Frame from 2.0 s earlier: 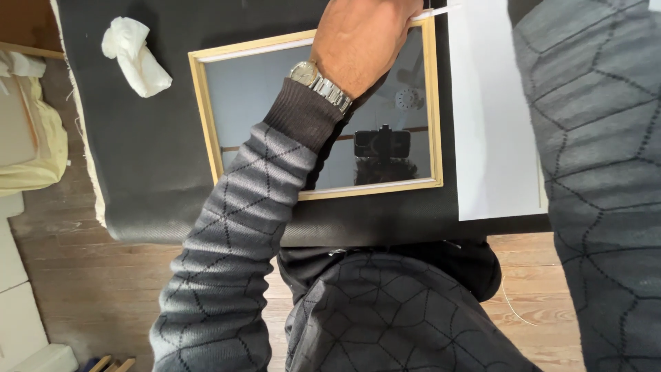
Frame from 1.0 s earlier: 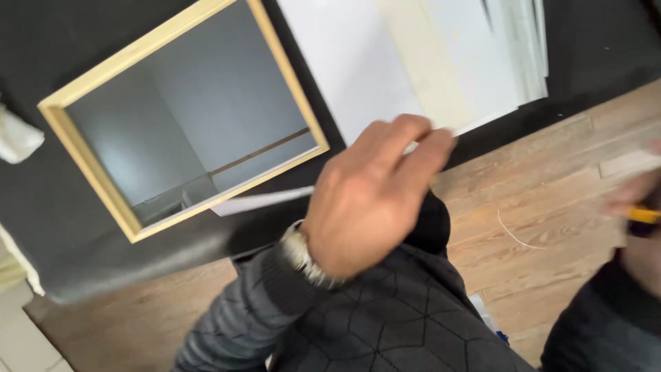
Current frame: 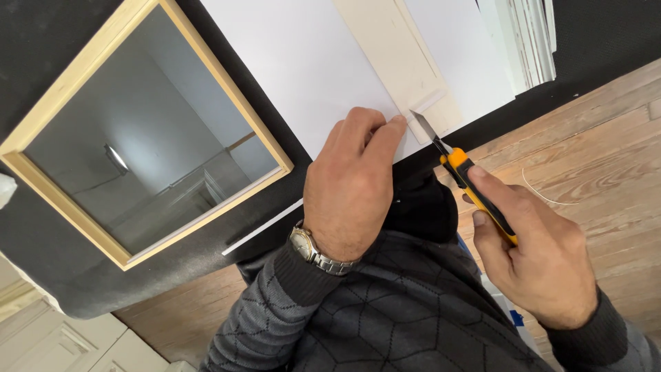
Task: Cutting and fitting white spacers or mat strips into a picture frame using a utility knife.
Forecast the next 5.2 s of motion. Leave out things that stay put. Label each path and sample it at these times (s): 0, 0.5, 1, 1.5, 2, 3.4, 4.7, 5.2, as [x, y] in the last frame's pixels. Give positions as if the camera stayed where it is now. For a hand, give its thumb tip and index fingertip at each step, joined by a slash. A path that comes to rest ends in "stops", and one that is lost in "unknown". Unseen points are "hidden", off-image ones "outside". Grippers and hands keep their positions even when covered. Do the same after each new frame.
long white spacer strip: [281, 215] [279, 221] [280, 219] [279, 216] [279, 215] [279, 211] [274, 282] [280, 306]
orange and black utility knife: [470, 184] [465, 186] [461, 186] [461, 186] [462, 186] [452, 174] [502, 176] [484, 229]
left hand: [388, 141]/[397, 117] [388, 139]/[395, 120] [394, 136]/[395, 125] [395, 136]/[395, 126] [397, 134]/[393, 127] [404, 129]/[389, 133] [407, 247]/[397, 234] [400, 291]/[393, 285]
right hand: [477, 213]/[481, 165] [473, 216]/[473, 170] [470, 217]/[470, 171] [469, 217]/[469, 171] [470, 218]/[472, 171] [469, 217]/[467, 174] [457, 218]/[467, 178] [442, 253]/[458, 220]

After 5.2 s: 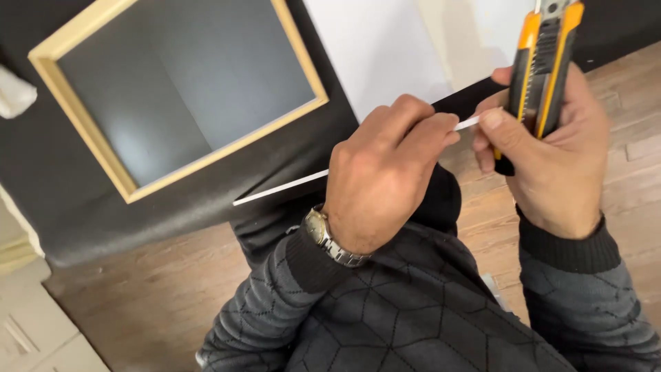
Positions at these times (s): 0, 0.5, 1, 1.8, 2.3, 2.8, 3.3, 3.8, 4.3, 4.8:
long white spacer strip: [315, 177] [321, 194] [286, 291] [231, 279] [153, 85] outside [187, 1] [173, 10] [193, 7] [149, 22]
orange and black utility knife: [539, 72] [596, 94] [555, 152] [396, 231] [410, 88] outside outside outside outside outside
small white strip offcut: hidden [527, 133] [469, 171] hidden hidden hidden hidden hidden hidden hidden
left hand: [453, 137]/[450, 120] [459, 159]/[451, 146] [402, 236]/[401, 221] [330, 276]/[310, 259] [104, 83]/[91, 74] [73, 67]/[63, 49] [89, 68]/[80, 58] [93, 66]/[88, 62] [94, 64]/[90, 62] outside
right hand: [494, 110]/[510, 78] [542, 129]/[550, 103] [542, 178]/[546, 157] [360, 237]/[361, 233] unknown

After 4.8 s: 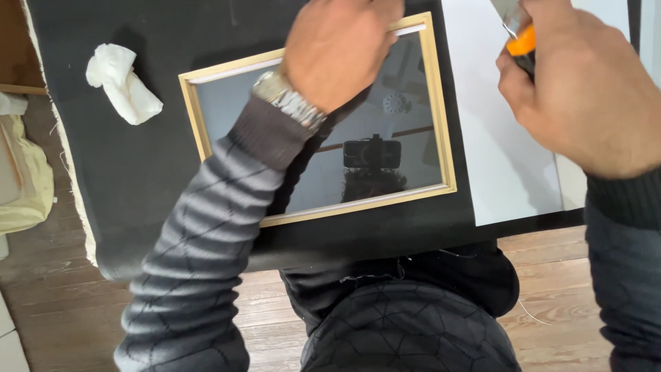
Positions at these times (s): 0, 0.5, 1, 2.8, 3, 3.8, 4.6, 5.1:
long white spacer strip: [271, 62] [278, 61] [260, 63] [268, 60] [298, 85] [452, 211] [481, 202] [476, 204]
orange and black utility knife: [523, 43] [577, 93] [585, 123] [445, 34] [569, 54] [569, 228] [551, 221] [551, 223]
left hand: [392, 31]/[384, 17] [400, 20]/[414, 4] [385, 18]/[383, 18] [379, 25]/[387, 18] unknown
right hand: [505, 63]/[518, 4] [552, 108]/[574, 71] [553, 128]/[572, 79] [452, 62]/[483, 28] [544, 75]/[571, 84] [560, 253]/[573, 217] [557, 247]/[565, 204] [559, 251]/[564, 206]

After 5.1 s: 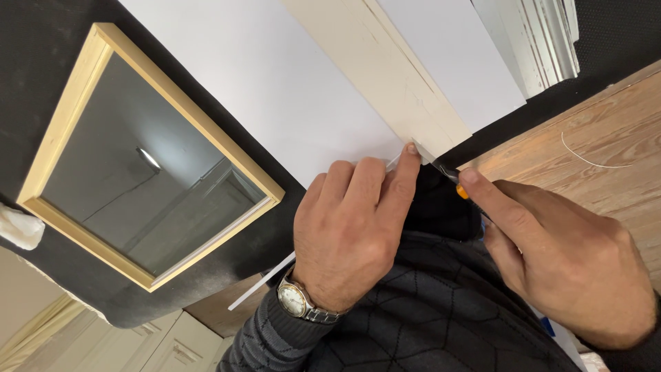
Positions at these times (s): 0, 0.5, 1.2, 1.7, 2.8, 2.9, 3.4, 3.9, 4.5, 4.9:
long white spacer strip: [279, 267] [278, 263] [280, 276] [270, 280] outside outside outside outside outside outside
orange and black utility knife: [464, 191] [464, 191] [468, 191] [481, 201] outside outside outside outside outside [405, 362]
left hand: [393, 187]/[410, 140] [392, 187]/[409, 141] [390, 189]/[407, 140] [377, 196]/[393, 151] outside outside outside outside outside outside
right hand: [490, 220]/[468, 169] [490, 224]/[473, 168] [485, 222]/[477, 163] [495, 229]/[488, 172] outside outside outside outside outside [357, 339]/[373, 340]

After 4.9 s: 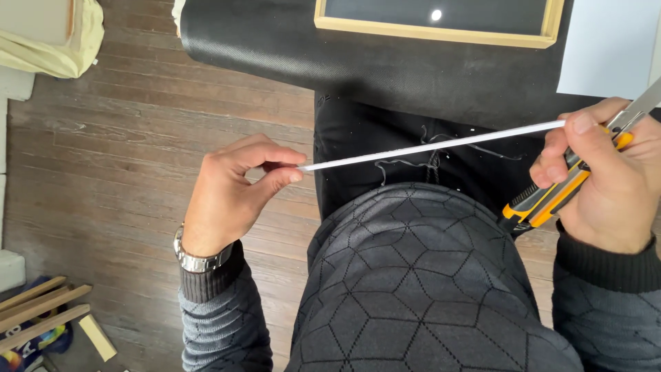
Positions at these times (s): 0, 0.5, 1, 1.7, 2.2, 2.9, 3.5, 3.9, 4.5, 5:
long white spacer strip: [434, 146] [409, 151] [412, 144] [441, 147] [407, 169] [341, 162] [360, 133] stops
orange and black utility knife: [578, 167] [526, 160] [572, 149] [595, 171] [553, 175] [475, 186] [488, 195] stops
left hand: [302, 176]/[304, 157] [395, 160]/[385, 152] [397, 154]/[395, 138] [357, 159]/[357, 142] [252, 166]/[250, 136] [463, 179]/[473, 159] [466, 198]/[477, 177] [465, 195]/[479, 180] [468, 201]/[481, 181] [467, 200]/[478, 180]
right hand: [578, 121]/[573, 137] [479, 143]/[479, 158] [514, 134]/[518, 149] [559, 140]/[568, 149] [522, 151]/[524, 164] [494, 177]/[497, 181] [472, 186]/[494, 178] [474, 184]/[494, 175] [471, 185]/[488, 176] [466, 192]/[486, 184]

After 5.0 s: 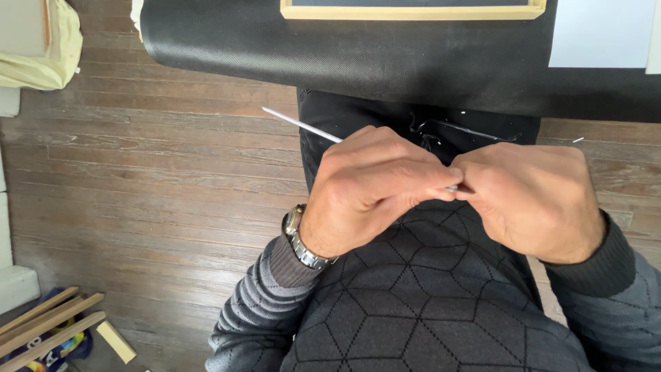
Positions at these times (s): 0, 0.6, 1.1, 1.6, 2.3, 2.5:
long white spacer strip: [326, 135] [404, 134] [408, 124] stops
orange and black utility knife: [464, 189] [479, 169] [463, 155] stops
left hand: [444, 196]/[452, 174] [399, 143]/[408, 132] [402, 136]/[410, 132] [397, 136]/[405, 135] [401, 134]/[411, 131] [402, 135]/[410, 132]
right hand: [444, 186]/[463, 176] [463, 189]/[458, 163] [474, 166]/[469, 123] [476, 173]/[464, 123] [473, 177]/[463, 126] [471, 179]/[464, 126]

